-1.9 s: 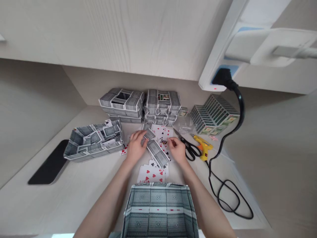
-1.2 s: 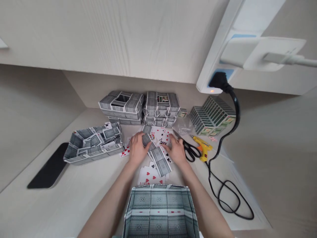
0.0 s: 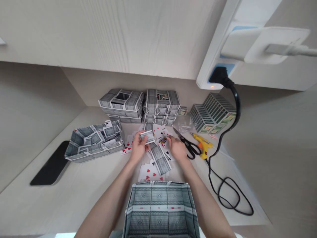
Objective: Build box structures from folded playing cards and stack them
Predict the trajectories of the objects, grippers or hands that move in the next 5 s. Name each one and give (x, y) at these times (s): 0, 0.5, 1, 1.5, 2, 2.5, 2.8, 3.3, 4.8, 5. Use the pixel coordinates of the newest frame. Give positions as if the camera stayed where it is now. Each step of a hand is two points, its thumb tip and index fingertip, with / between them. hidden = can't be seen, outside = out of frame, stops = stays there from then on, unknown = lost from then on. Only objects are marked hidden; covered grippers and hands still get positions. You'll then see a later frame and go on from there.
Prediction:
folded grey-backed playing card: (147, 137) (149, 138) (148, 137) (149, 138) (153, 142) hidden hidden hidden hidden hidden
folded grey-backed card piece: (164, 139) (165, 134) (165, 134) (163, 139) (161, 143) (166, 131) (165, 132) (164, 136) (161, 143) (167, 141)
folded grey-backed playing card: (149, 126) (149, 126) (149, 126) (149, 126) (149, 126) (149, 126) (149, 126) (144, 137) (155, 144) (149, 139)
left hand: (148, 136)/(146, 133) (149, 136)/(147, 133) (148, 136)/(147, 133) (149, 137)/(148, 134) (154, 142)/(151, 138) (149, 138)/(146, 130) (154, 143)/(153, 135) (148, 139)/(146, 137) (157, 143)/(157, 140) (149, 137)/(148, 137)
right hand: (168, 139)/(169, 137) (169, 138)/(168, 139) (169, 138)/(168, 138) (165, 142)/(167, 146) (162, 144)/(167, 150) (167, 138)/(168, 140) (166, 139)/(168, 138) (168, 139)/(169, 140) (165, 143)/(163, 143) (166, 143)/(167, 136)

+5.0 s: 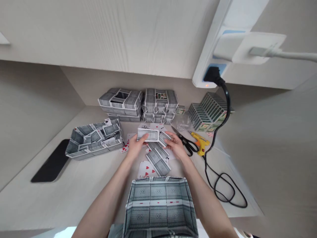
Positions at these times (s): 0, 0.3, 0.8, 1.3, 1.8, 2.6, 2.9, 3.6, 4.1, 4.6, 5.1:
folded grey-backed card piece: (165, 138) (165, 136) (166, 135) (166, 136) (165, 137) (164, 139) (163, 140) (158, 142) stops
folded grey-backed playing card: (148, 136) (147, 136) (149, 136) (150, 136) (149, 136) (150, 138) (150, 139) (151, 141) hidden hidden hidden
left hand: (148, 135)/(147, 135) (147, 136)/(145, 133) (149, 136)/(148, 133) (146, 134)/(147, 134) (145, 133)/(146, 134) (148, 135)/(149, 139) (148, 136)/(147, 141) (152, 138)/(151, 143) (158, 142)/(152, 141) stops
right hand: (165, 140)/(165, 133) (166, 138)/(166, 135) (167, 137)/(167, 135) (167, 137)/(167, 136) (166, 137)/(166, 136) (162, 142)/(164, 132) (160, 147)/(163, 132) (158, 150)/(161, 136) (158, 149)/(162, 134) (160, 142)/(163, 140) (163, 138)/(163, 137)

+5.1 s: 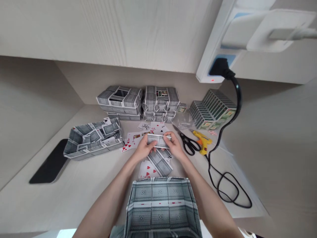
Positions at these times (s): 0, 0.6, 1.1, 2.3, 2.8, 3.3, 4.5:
folded grey-backed card piece: (158, 141) (149, 133) (147, 132) (151, 137) (151, 137) (150, 136) (152, 140)
clubs playing card: hidden (173, 149) (171, 146) (172, 132) (172, 133) (170, 134) (168, 140)
left hand: (158, 142)/(154, 140) (149, 136)/(145, 131) (147, 134)/(147, 132) (150, 138)/(147, 135) (150, 138)/(148, 135) (153, 139)/(147, 134) (154, 141)/(148, 136)
right hand: (164, 137)/(165, 136) (174, 155)/(172, 144) (172, 144)/(176, 144) (179, 132)/(182, 133) (178, 132)/(182, 133) (172, 136)/(173, 134) (170, 139)/(168, 137)

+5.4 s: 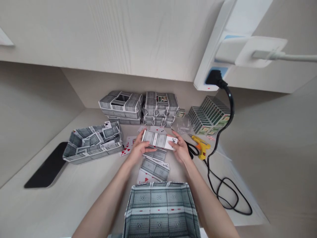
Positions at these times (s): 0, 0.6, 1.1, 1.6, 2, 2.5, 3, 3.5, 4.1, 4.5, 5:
folded grey-backed card piece: (155, 139) (153, 146) (153, 144) (152, 142) (153, 144) (153, 145) (155, 147) (156, 149) (150, 140) stops
clubs playing card: (171, 143) (168, 146) (167, 143) (165, 140) (164, 144) (163, 146) (163, 147) (163, 148) hidden hidden hidden
left hand: (150, 143)/(147, 129) (155, 146)/(152, 141) (154, 144)/(151, 142) (154, 142)/(150, 139) (156, 144)/(152, 141) (157, 145)/(153, 143) (158, 145)/(154, 143) (159, 145)/(158, 144) (152, 142)/(145, 135) (149, 140)/(142, 132) (148, 139)/(142, 135)
right hand: (170, 142)/(173, 132) (166, 144)/(165, 137) (164, 144)/(164, 142) (169, 139)/(164, 139) (165, 143)/(163, 146) (165, 143)/(164, 146) (164, 145)/(169, 150) (167, 142)/(169, 152) (167, 144)/(168, 138) (164, 146)/(164, 143) (165, 150)/(169, 140)

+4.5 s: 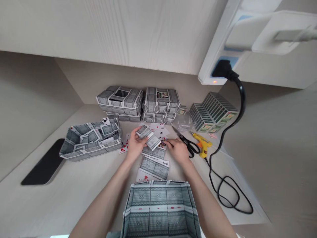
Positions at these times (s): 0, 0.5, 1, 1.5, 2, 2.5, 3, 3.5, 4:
folded grey-backed card piece: (149, 138) (148, 138) (145, 134) (145, 134) (146, 134) (146, 135) (148, 136) (153, 139) (158, 136)
red face playing card: (163, 143) (166, 143) (168, 140) (166, 137) (164, 139) (165, 141) (166, 143) (168, 144) (173, 137)
left hand: (149, 138)/(141, 129) (148, 137)/(142, 132) (144, 135)/(139, 133) (143, 134)/(139, 133) (144, 134)/(140, 132) (146, 135)/(140, 133) (148, 137)/(143, 133) (153, 139)/(148, 135) (147, 136)/(152, 133)
right hand: (164, 144)/(164, 141) (165, 148)/(169, 138) (168, 141)/(171, 141) (167, 139)/(166, 137) (164, 142)/(163, 142) (164, 144)/(165, 144) (165, 144)/(165, 144) (162, 145)/(163, 146) (170, 138)/(170, 139)

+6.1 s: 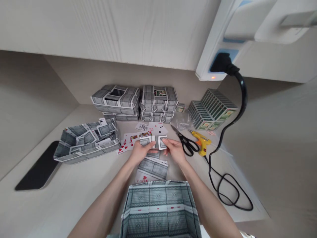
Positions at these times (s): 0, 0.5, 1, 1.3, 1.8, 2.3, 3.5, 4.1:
folded grey-backed card piece: (154, 142) (157, 143) (158, 143) (159, 144) (159, 144) (167, 136) (159, 141) (160, 141)
left hand: (156, 142)/(155, 140) (152, 136)/(159, 141) (148, 136)/(150, 149) (151, 138)/(150, 151) (149, 139)/(148, 152) (152, 142)/(151, 145) (141, 138)/(140, 130) (147, 138)/(149, 137)
right hand: (163, 140)/(162, 146) (168, 138)/(167, 147) (168, 138)/(166, 144) (168, 137)/(169, 148) (168, 138)/(169, 149) (178, 133)/(179, 141) (169, 141)/(168, 141) (163, 142)/(164, 134)

